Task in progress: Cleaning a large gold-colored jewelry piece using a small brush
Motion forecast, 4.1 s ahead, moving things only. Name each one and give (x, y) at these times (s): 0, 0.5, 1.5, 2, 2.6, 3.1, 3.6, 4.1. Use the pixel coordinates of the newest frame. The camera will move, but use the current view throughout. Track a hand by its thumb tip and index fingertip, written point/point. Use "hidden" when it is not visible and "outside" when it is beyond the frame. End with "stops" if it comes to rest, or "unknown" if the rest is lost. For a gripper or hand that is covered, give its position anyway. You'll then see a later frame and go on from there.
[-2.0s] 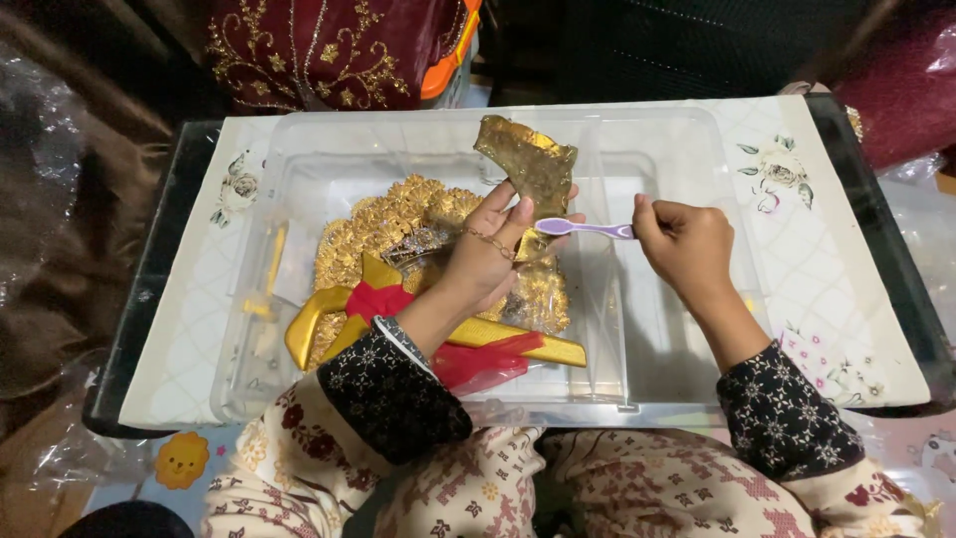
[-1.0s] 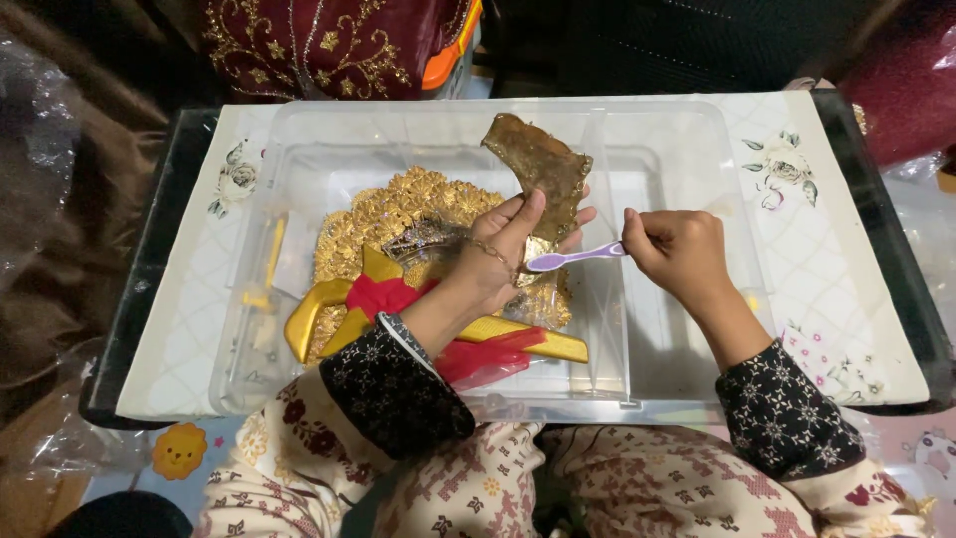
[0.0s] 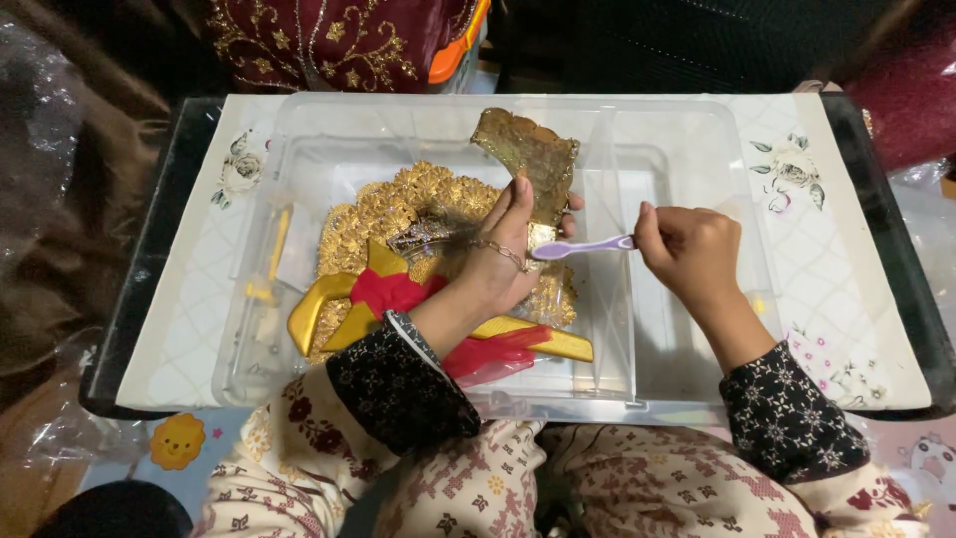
purple and white toothbrush: (593, 247) (586, 260) (597, 243) (588, 254) (570, 273) (561, 277) (589, 263) (606, 232)
left hand: (523, 178)/(557, 182) (517, 170)/(563, 179) (521, 176)/(550, 182) (520, 176)/(551, 176) (531, 185)/(565, 178) (544, 193)/(583, 181) (533, 188)/(564, 178) (511, 182)/(553, 177)
right hand: (644, 205)/(655, 246) (632, 211)/(643, 255) (646, 203)/(653, 239) (631, 211)/(640, 251) (582, 246)/(576, 250) (567, 249)/(569, 266) (630, 222)/(659, 262) (658, 198)/(667, 241)

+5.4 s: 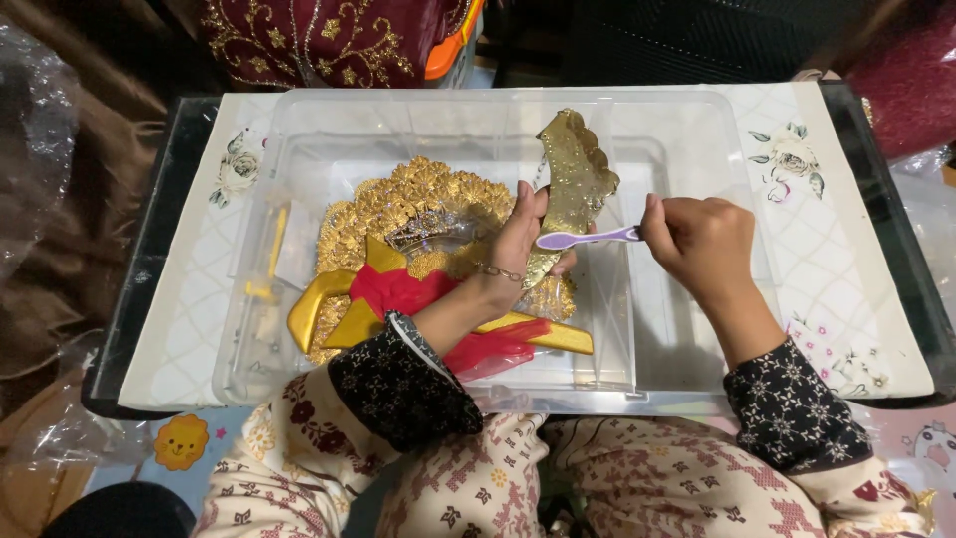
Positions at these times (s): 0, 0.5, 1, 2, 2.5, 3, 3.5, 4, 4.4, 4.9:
curved gold jewelry plate with chain: (574, 191) (570, 189) (571, 192) (557, 184) (552, 180) (556, 181) (553, 184) (566, 196) (569, 196) (558, 184)
purple and white toothbrush: (599, 238) (625, 207) (597, 237) (599, 237) (591, 254) (592, 255) (594, 256) (627, 203) (607, 219) (622, 204)
left hand: (521, 169)/(576, 177) (507, 174)/(589, 180) (514, 171)/(594, 191) (502, 172)/(559, 160) (519, 183)/(574, 186) (533, 180)/(551, 178) (525, 169)/(564, 176) (530, 176)/(578, 191) (524, 173)/(570, 185) (522, 177)/(587, 194)
right hand: (655, 194)/(668, 246) (685, 177)/(686, 233) (645, 200)/(656, 239) (650, 199)/(657, 231) (636, 208)/(662, 251) (638, 206)/(662, 253) (642, 204)/(668, 247) (689, 174)/(688, 228) (668, 186)/(673, 236) (684, 175)/(688, 230)

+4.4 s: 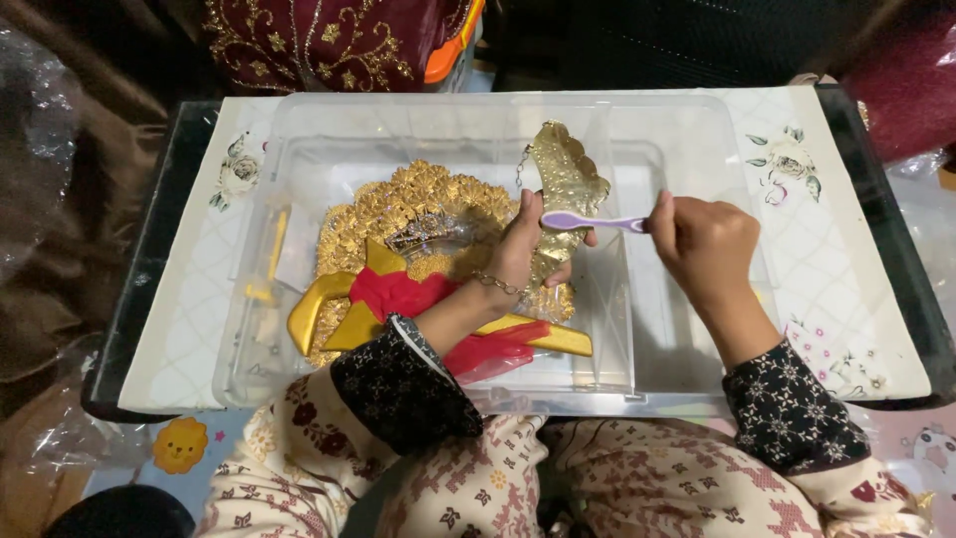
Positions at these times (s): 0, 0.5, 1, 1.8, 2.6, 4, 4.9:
curved gold jewelry plate with chain: (568, 200) (556, 189) (557, 188) (549, 180) (564, 198) (548, 185) (571, 187)
purple and white toothbrush: (605, 223) (620, 209) (621, 216) (588, 259) (622, 219) (595, 246) (623, 230)
left hand: (522, 178)/(568, 189) (521, 182)/(585, 198) (528, 181)/(573, 190) (517, 173)/(559, 188) (527, 183)/(590, 207) (509, 172)/(548, 185) (519, 183)/(563, 188)
right hand: (665, 191)/(670, 240) (682, 179)/(686, 234) (676, 184)/(685, 237) (638, 207)/(662, 254) (679, 187)/(685, 239) (655, 202)/(669, 251) (681, 190)/(690, 241)

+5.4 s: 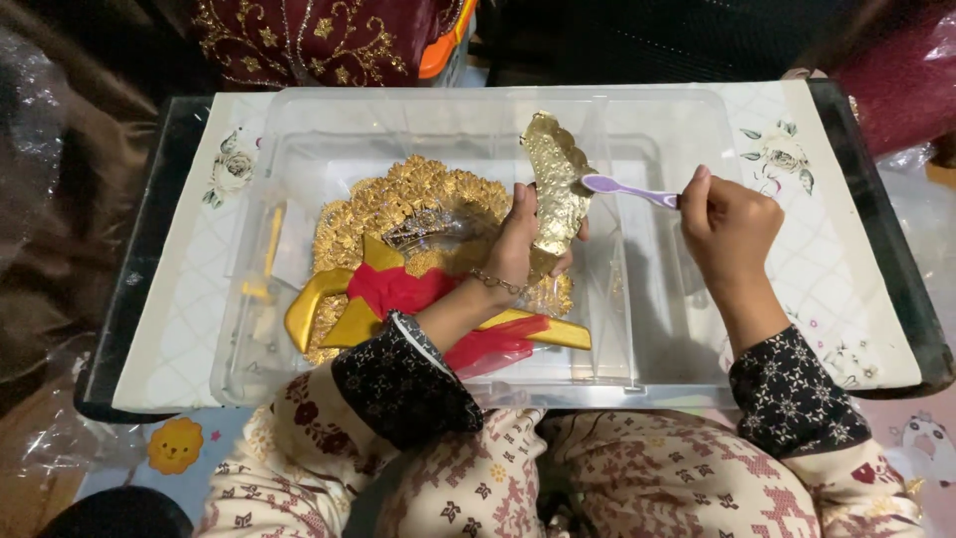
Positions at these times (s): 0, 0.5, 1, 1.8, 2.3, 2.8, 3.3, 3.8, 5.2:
curved gold jewelry plate with chain: (559, 184) (559, 184) (570, 192) (591, 200) (596, 205) (571, 182) (567, 177) (575, 188) (579, 198)
purple and white toothbrush: (642, 193) (608, 222) (615, 209) (627, 186) (654, 166) (613, 206) (622, 204) (608, 226) (614, 221)
left hand: (513, 165)/(560, 175) (507, 174)/(558, 181) (515, 179)/(571, 188) (579, 245)/(568, 199) (576, 244)/(592, 221) (560, 220)/(573, 197) (551, 195)/(571, 193) (531, 185)/(589, 213) (528, 180)/(588, 207)
right hand: (704, 169)/(702, 228) (667, 183)/(674, 233) (673, 175)/(684, 224) (694, 154)/(680, 199) (729, 144)/(702, 185) (675, 169)/(687, 225) (680, 170)/(690, 223) (664, 184)/(675, 231) (676, 175)/(691, 221)

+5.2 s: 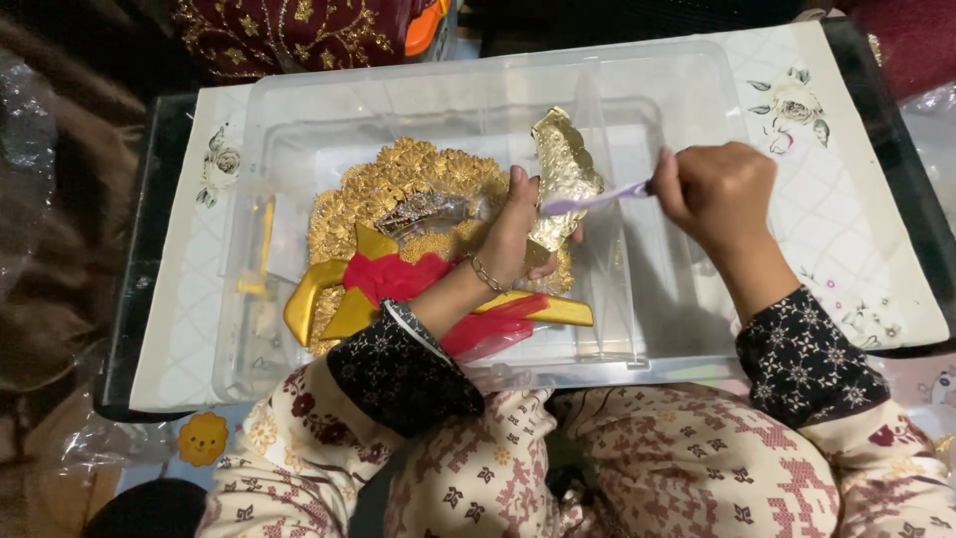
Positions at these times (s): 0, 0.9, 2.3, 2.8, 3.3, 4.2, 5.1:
curved gold jewelry plate with chain: (565, 178) (581, 195) (571, 179) (557, 169) (548, 170) (543, 157) (540, 163)
purple and white toothbrush: (605, 199) (635, 143) (608, 178) (605, 201) (593, 206) (601, 204) (614, 168)
left hand: (510, 163)/(576, 187) (572, 235)/(582, 217) (553, 232)/(572, 195) (515, 161)/(564, 176) (505, 156)/(542, 171) (489, 153)/(530, 159) (496, 150)/(533, 156)
right hand: (666, 147)/(685, 194) (702, 114)/(704, 174) (664, 141)/(678, 186) (653, 159)/(668, 188) (644, 161)/(671, 200) (646, 158)/(665, 194) (672, 135)/(679, 180)

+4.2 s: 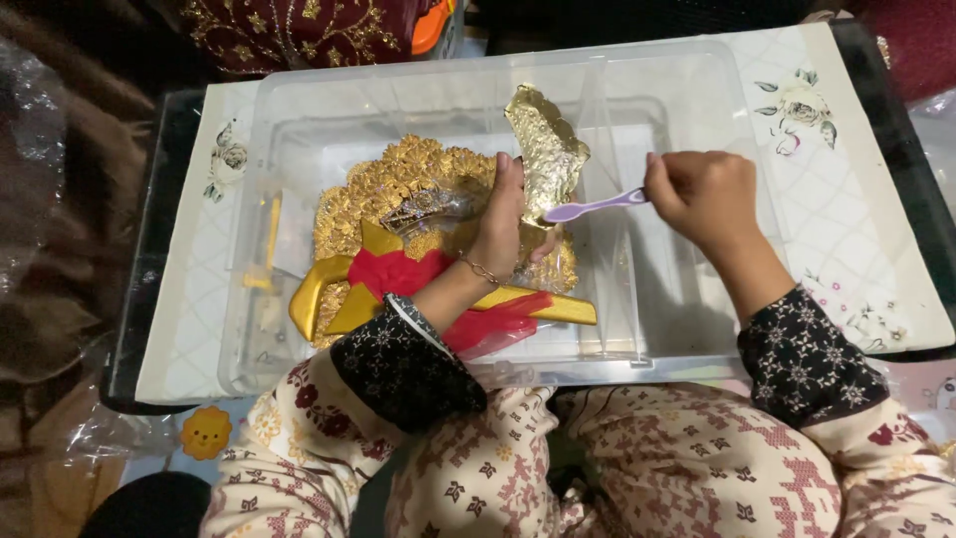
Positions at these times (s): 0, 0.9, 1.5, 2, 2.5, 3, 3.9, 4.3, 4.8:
curved gold jewelry plate with chain: (548, 155) (545, 161) (558, 167) (554, 168) (551, 169) (558, 180) stops
purple and white toothbrush: (605, 203) (618, 167) (608, 183) (596, 193) (601, 173) (616, 163) (588, 212) stops
left hand: (495, 151)/(534, 158) (501, 148)/(537, 155) (517, 165)/(572, 193) (517, 164)/(563, 185) (513, 160)/(550, 179) (541, 146)/(562, 184) (534, 152)/(556, 183) (535, 171)/(543, 193) (528, 172)/(545, 187)
right hand: (651, 158)/(669, 193) (677, 134)/(684, 180) (652, 151)/(670, 180) (638, 157)/(656, 182) (651, 135)/(670, 168) (667, 134)/(685, 174) (630, 176)/(643, 197) (619, 181)/(630, 202) (623, 175)/(645, 198)

